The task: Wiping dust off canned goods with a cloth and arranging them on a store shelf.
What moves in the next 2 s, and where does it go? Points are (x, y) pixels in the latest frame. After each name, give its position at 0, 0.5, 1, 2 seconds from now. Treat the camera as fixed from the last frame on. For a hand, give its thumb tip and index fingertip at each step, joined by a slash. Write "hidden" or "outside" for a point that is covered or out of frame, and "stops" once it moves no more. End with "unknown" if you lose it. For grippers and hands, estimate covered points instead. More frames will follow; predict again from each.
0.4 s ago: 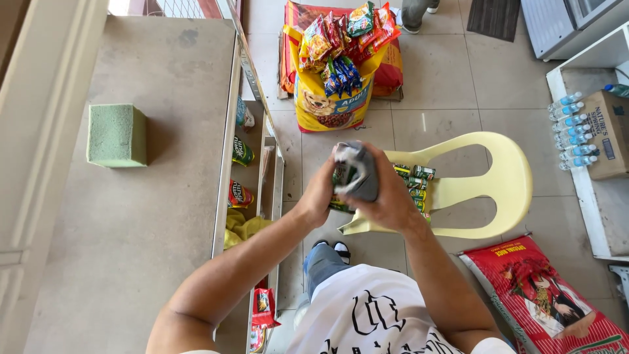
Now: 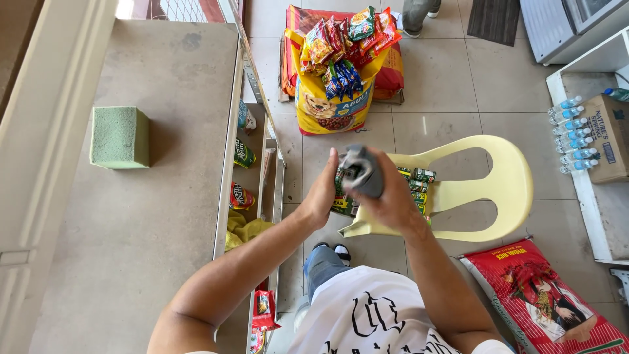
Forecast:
gray cloth: (362, 172) (364, 177) (375, 167) (375, 181)
left hand: (329, 147)/(352, 162) (328, 147)/(356, 167) (334, 150)/(361, 169) (335, 151)/(361, 172)
right hand: (339, 192)/(355, 152) (353, 190)/(357, 160) (361, 182)/(375, 161) (361, 192)/(367, 166)

